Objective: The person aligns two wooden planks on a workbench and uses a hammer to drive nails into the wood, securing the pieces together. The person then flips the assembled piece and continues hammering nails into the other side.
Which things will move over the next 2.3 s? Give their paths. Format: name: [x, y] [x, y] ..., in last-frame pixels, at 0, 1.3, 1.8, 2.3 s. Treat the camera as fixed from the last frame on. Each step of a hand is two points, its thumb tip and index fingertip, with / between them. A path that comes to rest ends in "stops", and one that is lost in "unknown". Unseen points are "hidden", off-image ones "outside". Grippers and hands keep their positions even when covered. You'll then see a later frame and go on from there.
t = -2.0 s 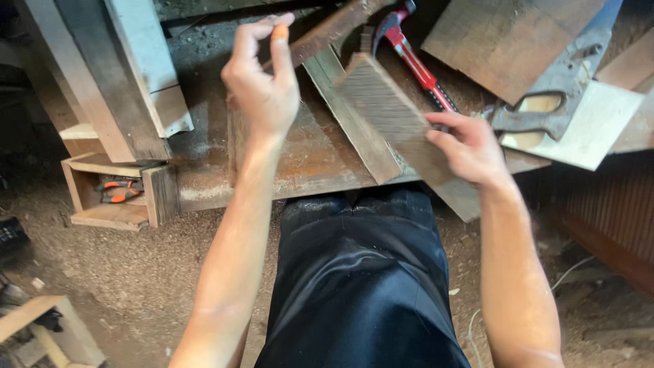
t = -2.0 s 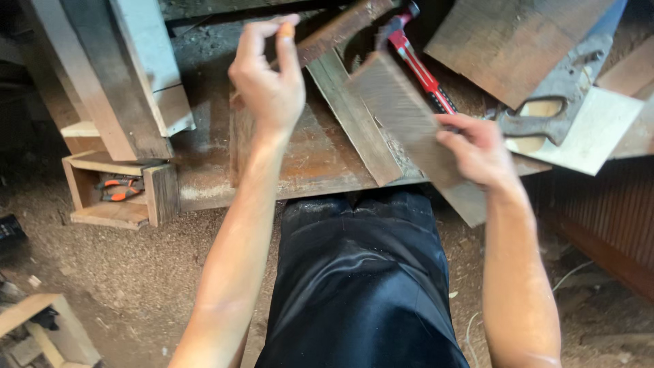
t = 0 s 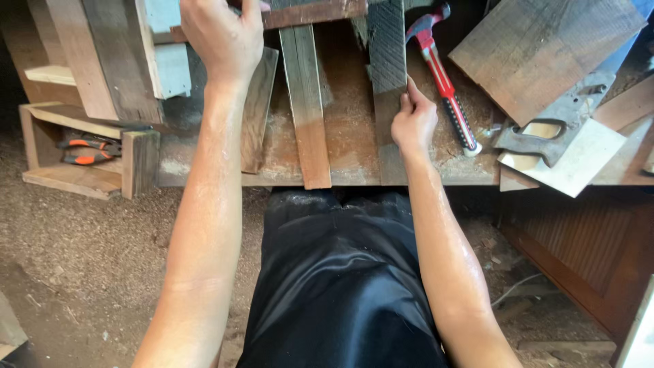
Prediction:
reddish-brown wooden board: [291, 12] hidden hidden [279, 27]

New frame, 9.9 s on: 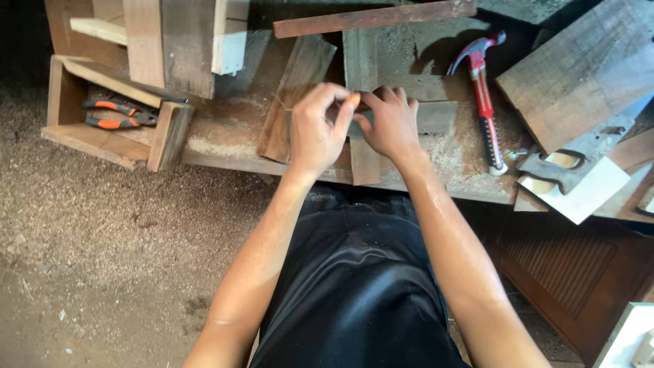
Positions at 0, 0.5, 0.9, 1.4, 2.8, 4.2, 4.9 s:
grey saw-marked wooden plank: [421, 118] [377, 113] [377, 113] [377, 113] [393, 128] [357, 96] [358, 83]
left hand: [355, 98]/[350, 102] [432, 113]/[428, 108] [443, 103]/[438, 98] [452, 123]/[442, 120] [307, 120]/[311, 118] [302, 130]/[306, 129] [296, 127]/[300, 127]
right hand: [361, 121]/[364, 101] [501, 122]/[512, 108] [529, 161]/[563, 156] [516, 170]/[559, 152] [385, 181]/[419, 144] [346, 109]/[386, 80] [346, 106]/[393, 72]

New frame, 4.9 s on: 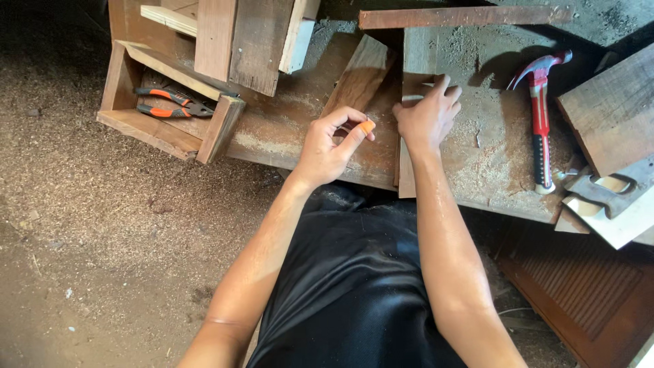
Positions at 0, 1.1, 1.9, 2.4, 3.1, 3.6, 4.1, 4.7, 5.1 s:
right hand: [395, 109]/[448, 78] [398, 98]/[446, 73] [399, 98]/[452, 71] [396, 99]/[453, 69] [401, 96]/[450, 72] stops

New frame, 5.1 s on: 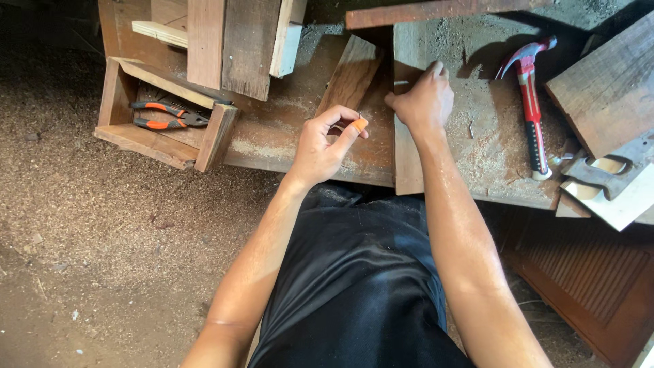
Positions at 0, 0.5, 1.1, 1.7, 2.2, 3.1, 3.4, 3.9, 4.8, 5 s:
grey saw-marked wooden plank: [408, 82] [418, 87] [501, 123] [467, 128] [507, 98] [507, 98] [507, 98] [507, 98] [490, 101] [536, 116]
reddish-brown wooden board: [450, 8] [431, 12] [444, 21] [445, 42] [469, 36] stops
short brown wood-grain plank: [349, 82] [349, 82] [349, 82] [349, 82] [406, 95] [494, 116] [496, 112] [419, 141] [432, 126] [432, 126]
left hand: [362, 126]/[363, 126] [384, 132]/[385, 131] [415, 122]/[418, 118] [375, 72]/[371, 73] [407, 114]/[408, 112] [442, 116]/[440, 114] [459, 115]/[458, 113] [462, 116]/[461, 114] [447, 108]/[447, 104] [438, 98]/[437, 96]
right hand: [390, 99]/[438, 69] [399, 110]/[437, 74] [440, 114]/[454, 78] [396, 118]/[414, 76] [383, 138]/[372, 115] [445, 151]/[474, 126] [485, 99]/[491, 94] [397, 159]/[408, 117] [486, 147]/[511, 131] [496, 162]/[544, 126]

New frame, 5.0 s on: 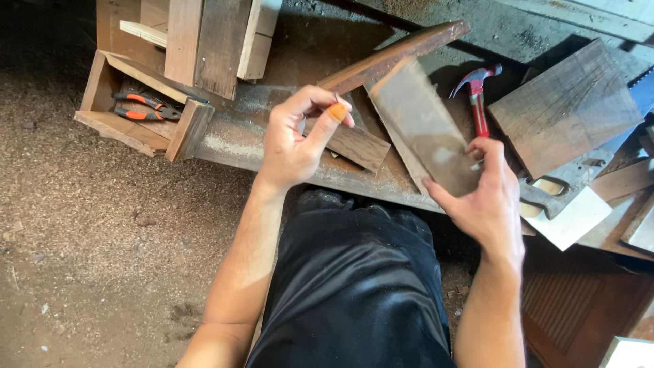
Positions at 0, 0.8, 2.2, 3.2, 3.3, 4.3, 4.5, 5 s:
grey saw-marked wooden plank: [431, 133] [429, 120] [418, 117] [420, 108] [422, 109] [435, 109] [428, 109] [434, 111]
reddish-brown wooden board: [393, 55] [393, 55] [393, 55] [393, 55] [393, 55] [429, 27] stops
left hand: [342, 110]/[345, 109] [394, 56]/[390, 53] [374, 38]/[378, 38] [370, 32]/[376, 32] [373, 33]/[377, 38] [365, 34]/[368, 27] [367, 53]/[371, 44] [379, 48]/[378, 50]
right hand: [427, 179]/[470, 147] [410, 152]/[450, 120] [426, 128]/[438, 111] [430, 118]/[439, 100] [431, 119]/[440, 101] [435, 113]/[440, 96] stops

